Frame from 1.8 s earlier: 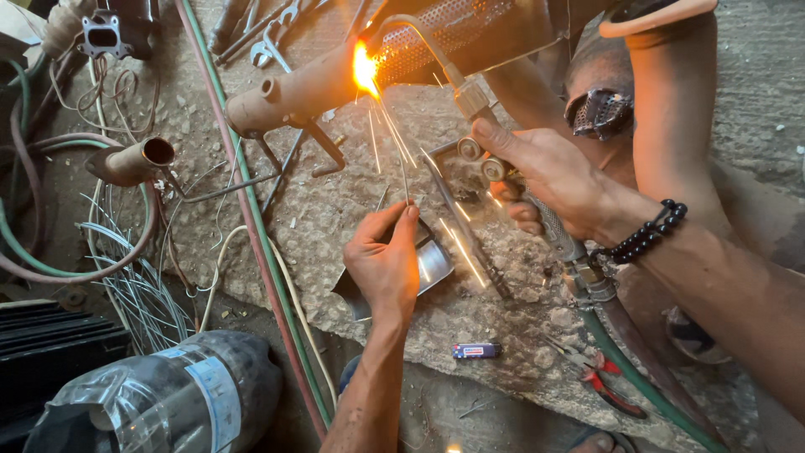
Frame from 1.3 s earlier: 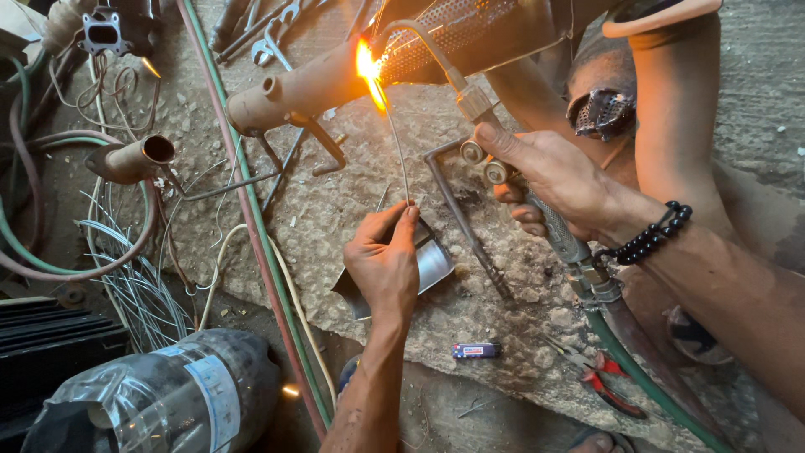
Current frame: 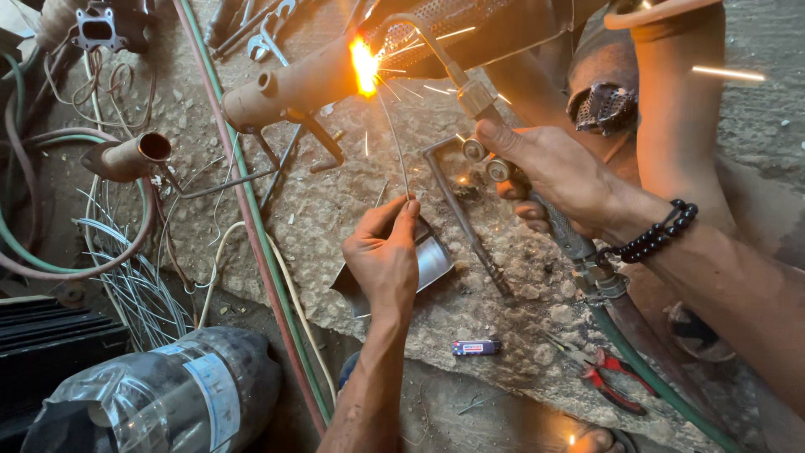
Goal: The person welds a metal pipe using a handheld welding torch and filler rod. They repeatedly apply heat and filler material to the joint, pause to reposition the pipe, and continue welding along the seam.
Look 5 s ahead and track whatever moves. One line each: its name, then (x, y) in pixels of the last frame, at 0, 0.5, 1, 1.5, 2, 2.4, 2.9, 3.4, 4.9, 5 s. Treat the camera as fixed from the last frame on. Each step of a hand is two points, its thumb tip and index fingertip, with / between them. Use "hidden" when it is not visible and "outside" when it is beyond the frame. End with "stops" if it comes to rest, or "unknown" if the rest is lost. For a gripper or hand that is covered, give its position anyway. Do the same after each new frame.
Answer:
left hand: (417, 204)/(411, 195) (414, 199)/(409, 190) (413, 197)/(407, 188) (415, 195)/(410, 188) (413, 190)/(408, 182) (414, 188)/(406, 181) (413, 193)/(406, 183) (414, 193)/(408, 184) (403, 194)/(400, 185) (403, 192)/(398, 185)
right hand: (489, 115)/(505, 176) (483, 123)/(498, 180) (483, 120)/(498, 178) (478, 119)/(495, 178) (477, 118)/(494, 174) (481, 121)/(495, 176) (484, 120)/(499, 173) (485, 123)/(501, 174) (478, 130)/(494, 186) (480, 130)/(496, 187)

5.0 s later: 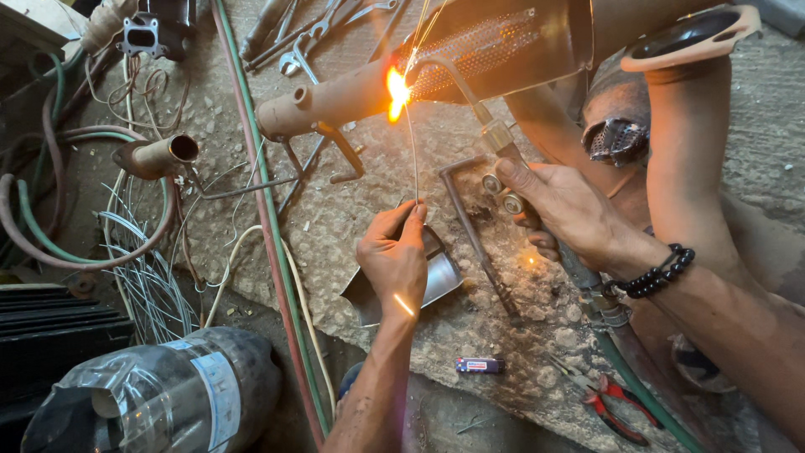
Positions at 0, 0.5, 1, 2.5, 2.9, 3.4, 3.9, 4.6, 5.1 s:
gas welding torch: (513, 175) (512, 175) (509, 179) (499, 198) (499, 196) (469, 229) (427, 252) (429, 237) (427, 236)
thin filler rod: (414, 156) (412, 156) (413, 157) (413, 158) (415, 158) (377, 178) (389, 174) (375, 201) (383, 210)
left hand: (424, 207)/(420, 200) (421, 207)/(418, 198) (423, 207)/(419, 198) (419, 211)/(417, 203) (421, 212)/(419, 202) (386, 240)/(381, 222) (378, 225)/(376, 215) (357, 233)/(362, 231) (365, 243)/(367, 242)
right hand: (504, 154)/(514, 208) (505, 152)/(515, 205) (499, 158)/(511, 210) (488, 184)/(501, 228) (490, 182)/(503, 229) (476, 197)/(454, 240) (441, 231)/(423, 266) (432, 214)/(424, 252) (430, 212)/(423, 249)

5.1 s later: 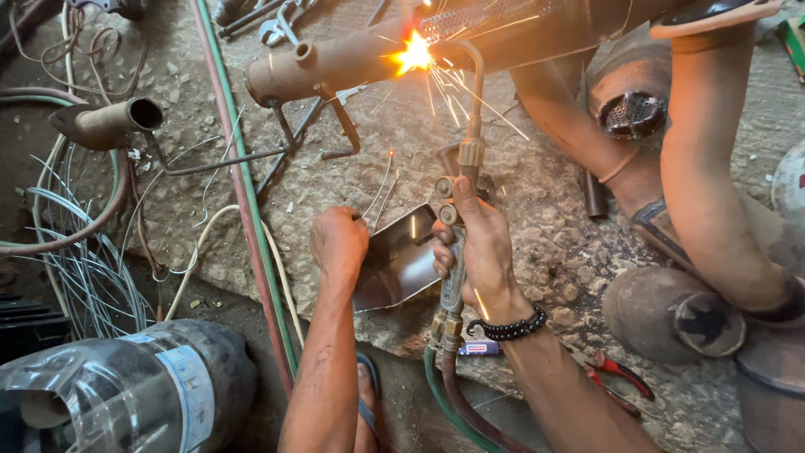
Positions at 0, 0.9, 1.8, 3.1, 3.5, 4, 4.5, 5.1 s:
gas welding torch: (462, 199) (468, 202) (521, 212) (515, 190) stops
L-shaped metal bar: (447, 164) (447, 164) (447, 164) (447, 164) (440, 186) (447, 192) (323, 109) (226, 86)
left hand: (360, 223)/(361, 223) (365, 225)/(360, 228) (297, 172)/(277, 169) (295, 154)/(275, 183) (284, 165)/(249, 193) (260, 144)/(224, 175) (258, 149)/(236, 169) (258, 146)/(239, 171)
right hand: (463, 175)/(448, 217) (467, 179)/(452, 222) (503, 218)/(522, 233) (475, 232)/(489, 222) (478, 213)/(485, 205) (475, 237)/(486, 234) (480, 207)/(465, 211) (469, 154)/(445, 177)

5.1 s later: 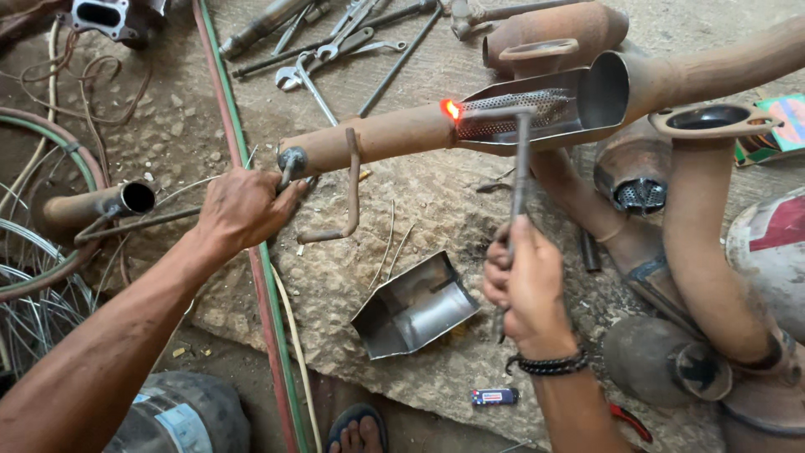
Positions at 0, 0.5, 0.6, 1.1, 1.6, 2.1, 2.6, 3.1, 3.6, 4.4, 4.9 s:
gas welding torch: (551, 248) (551, 248) (551, 248) (551, 248) (551, 248) (551, 248) (536, 277) (512, 275) (547, 248) (549, 247) (555, 256)
thin filler rod: (389, 244) (389, 244) (389, 244) (389, 244) (389, 244) (389, 244) (389, 244) (384, 232) (367, 262) (400, 148) (417, 146)
L-shaped metal bar: (519, 195) (559, 189) (557, 183) (585, 207) (516, 260) (664, 246) stops
left hand: (301, 192)/(275, 214) (300, 190)/(273, 211) (300, 190)/(273, 211) (300, 195)/(275, 213) (283, 217)/(267, 176) (315, 306)/(311, 321) (364, 279)/(355, 276) (354, 283)/(350, 284) (337, 303)/(342, 308) (363, 190)/(365, 175) (370, 175)/(380, 152)
right hand: (524, 217)/(499, 235) (564, 214)/(537, 229) (553, 221)/(515, 235) (556, 253)/(529, 269) (506, 291)/(511, 277) (527, 288)/(554, 272) (538, 311)/(533, 297) (513, 304)/(485, 283) (521, 253)/(495, 271) (513, 252)/(509, 289) (519, 260)/(511, 287)

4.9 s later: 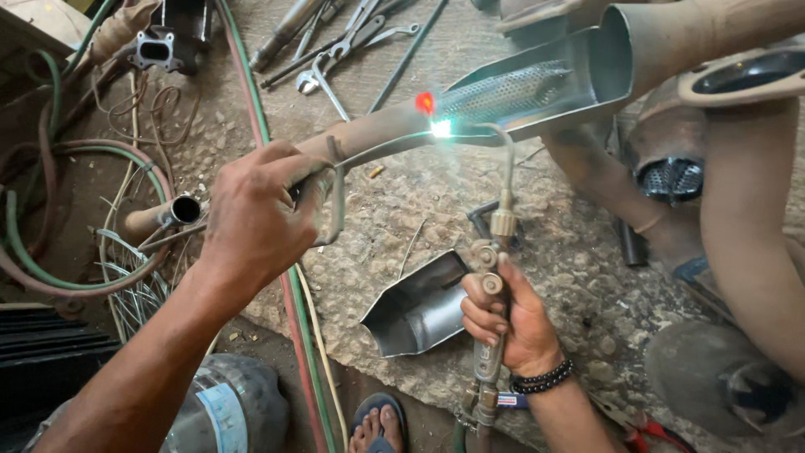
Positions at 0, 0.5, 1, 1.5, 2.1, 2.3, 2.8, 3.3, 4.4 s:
gas welding torch: (496, 264) (518, 260) (540, 253) (545, 252) (544, 255) (541, 257) (540, 258) (541, 259) (542, 249)
thin filler rod: (377, 146) (387, 140) (392, 139) (399, 136) stops
left hand: (319, 184)/(328, 159) (351, 163)/(349, 153) (355, 158)/(357, 141) (363, 156)/(361, 142) (361, 155)/(365, 145) (363, 152)/(363, 160) (365, 152)/(363, 160) (362, 152)/(366, 156) (363, 148)/(364, 164)
right hand: (501, 259)/(492, 288) (497, 262)/(483, 284) (502, 263)/(481, 269) (497, 260)/(484, 269) (500, 269)/(477, 272) (497, 269)/(473, 274) (497, 263)/(475, 261) (498, 263)/(474, 263) (496, 259)/(481, 270)

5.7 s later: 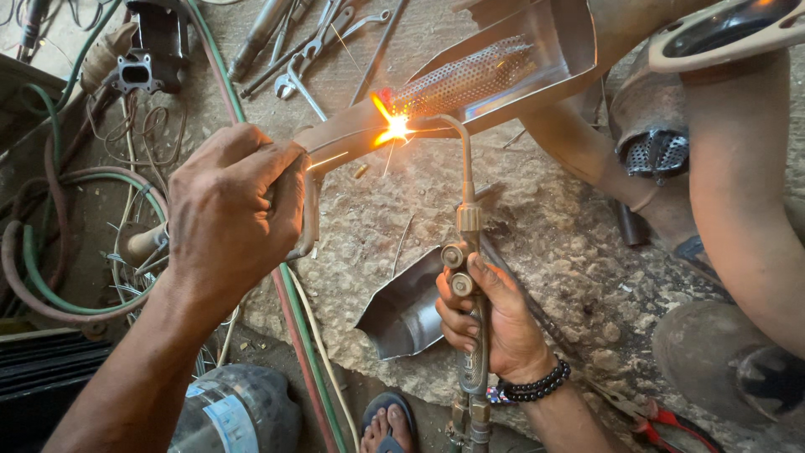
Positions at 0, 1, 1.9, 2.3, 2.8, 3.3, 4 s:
right hand: (470, 259)/(457, 275) (466, 257)/(453, 263) (473, 255)/(449, 267) (469, 260)/(455, 272) (466, 259)/(452, 269) (467, 258)/(453, 272) (466, 258)/(449, 260)

